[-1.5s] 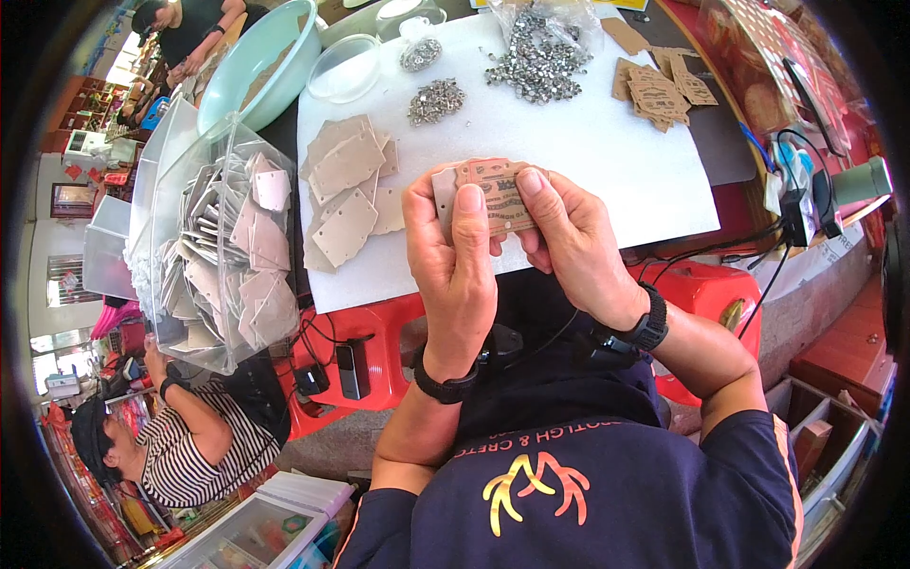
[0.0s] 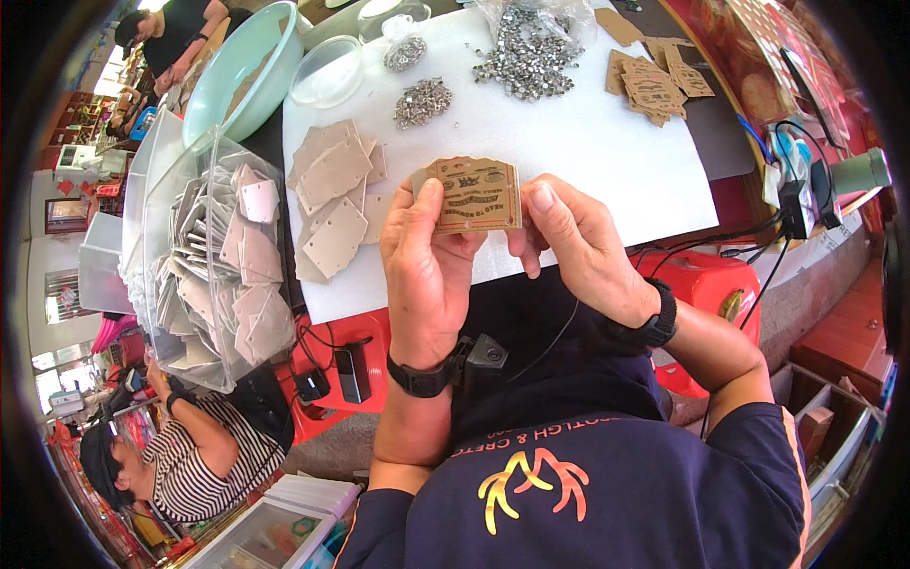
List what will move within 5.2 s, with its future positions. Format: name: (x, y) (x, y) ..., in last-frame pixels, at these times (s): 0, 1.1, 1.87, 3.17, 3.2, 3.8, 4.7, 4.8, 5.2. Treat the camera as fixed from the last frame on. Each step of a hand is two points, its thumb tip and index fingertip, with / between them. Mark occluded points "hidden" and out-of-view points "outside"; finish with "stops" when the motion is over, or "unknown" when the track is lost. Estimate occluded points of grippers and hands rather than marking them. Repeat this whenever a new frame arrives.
brown printed tag with grey backing card: (469, 195) (464, 211) (440, 227) (484, 237) (488, 239) (532, 254) (526, 232) (528, 225) (529, 212)
left hand: (423, 182)/(440, 168) (433, 212)/(433, 193) (403, 222)/(403, 205) (462, 224)/(461, 206) (467, 224)/(464, 207) (524, 235)/(510, 220) (516, 219)/(504, 202) (516, 212)/(504, 196) (521, 201)/(511, 187)
right hand: (536, 189)/(511, 224) (516, 191)/(497, 215) (491, 193)/(513, 227) (483, 193)/(492, 202) (487, 194)/(495, 203) (534, 214)/(538, 220) (522, 191)/(529, 207) (524, 183)/(530, 202) (534, 183)/(550, 197)

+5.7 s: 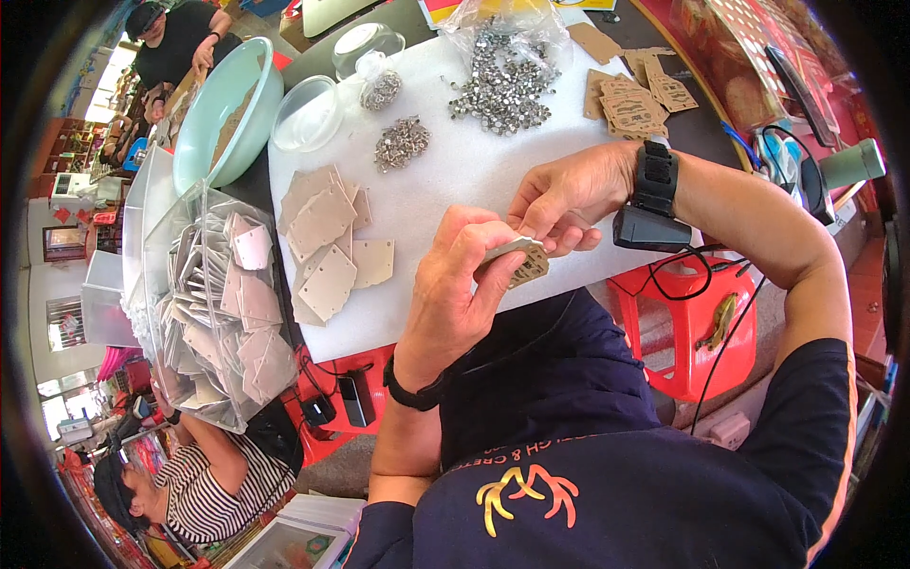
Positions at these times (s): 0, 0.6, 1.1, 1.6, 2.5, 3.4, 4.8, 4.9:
brown printed tag with grey backing card: (513, 262) (484, 251) (475, 259) (467, 269) (462, 279) (490, 282) (502, 271) (498, 262)
left hand: (518, 256)/(509, 237) (484, 247)/(470, 230) (465, 252)/(452, 240) (454, 260)/(444, 245) (446, 266)/(439, 249) (479, 266)/(471, 248) (498, 256)/(487, 239) (490, 247)/(480, 231)
right hand: (521, 242)/(538, 247) (552, 199)/(553, 188) (554, 200)/(554, 193) (542, 195)/(551, 186) (563, 186)/(551, 172) (523, 212)/(530, 211) (524, 261)/(507, 251) (518, 251)/(506, 238)

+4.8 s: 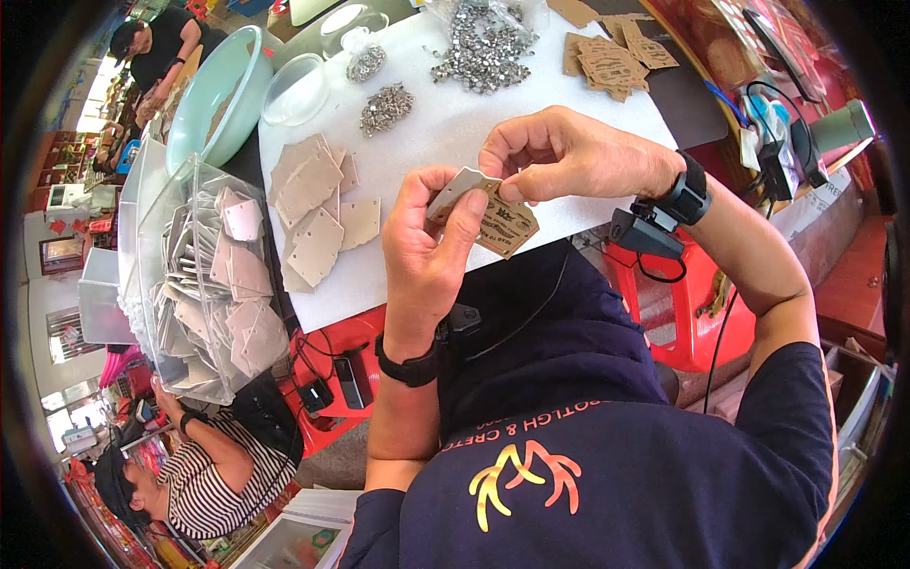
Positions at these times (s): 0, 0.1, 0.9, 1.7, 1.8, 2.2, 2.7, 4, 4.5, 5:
brown printed tag with grey backing card: (486, 213) (482, 206) (473, 202) (468, 198) (465, 191) (464, 191) (463, 192) (459, 198) (459, 189) (459, 183)
left hand: (481, 197)/(470, 183) (473, 190)/(463, 176) (448, 182)/(447, 165) (437, 185)/(447, 167) (436, 180)/(442, 161) (440, 176)/(439, 165) (443, 181)/(442, 168) (434, 185)/(435, 170) (435, 177)/(436, 163) (453, 173)/(445, 163)
right hand: (508, 200)/(491, 193) (502, 192)/(490, 182) (478, 172)/(490, 176) (465, 171)/(478, 169) (461, 163)/(473, 165) (484, 88)/(490, 87) (469, 85)/(475, 78) (497, 118)/(492, 114) (491, 129)/(496, 124) (475, 172)/(476, 157)

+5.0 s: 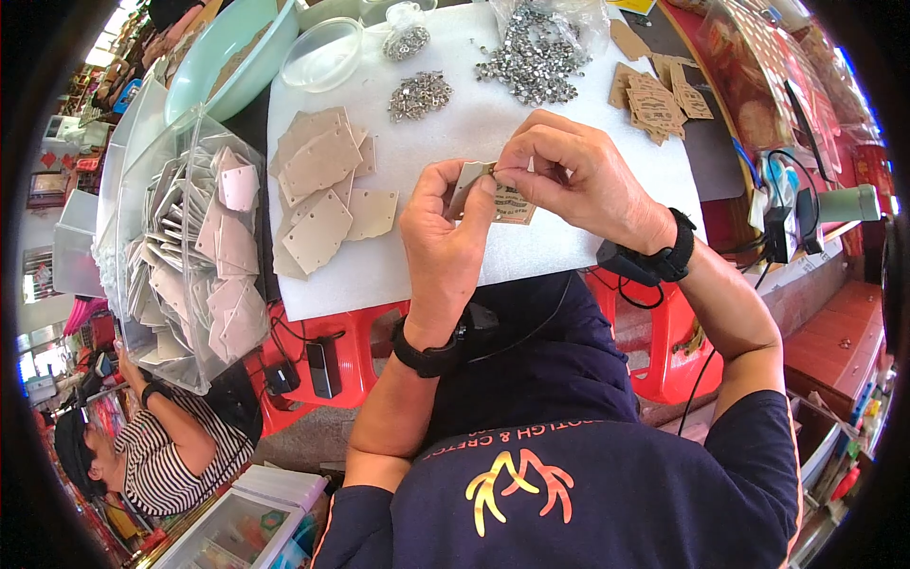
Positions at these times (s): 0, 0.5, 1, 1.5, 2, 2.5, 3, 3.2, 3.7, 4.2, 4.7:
brown printed tag with grey backing card: (492, 193) (490, 192) (489, 194) (497, 196) (504, 206) (551, 198) (701, 177) (698, 177) (696, 177) (695, 175) (717, 174)
left hand: (487, 181)/(478, 168) (489, 182)/(480, 172) (495, 184)/(485, 171) (503, 191)/(494, 179) (507, 201)/(495, 188) (520, 205)/(510, 178) (497, 205)/(485, 176) (493, 207)/(481, 180) (496, 206)/(481, 176) stops
right hand: (512, 186)/(516, 170) (510, 186)/(517, 172) (514, 183)/(521, 169) (527, 188)/(526, 167) (529, 198)/(537, 180) (581, 188)/(582, 178) (716, 159)/(718, 165) (710, 160)/(715, 166) (710, 160)/(716, 163) (730, 159)/(735, 176) (735, 193)/(726, 207)

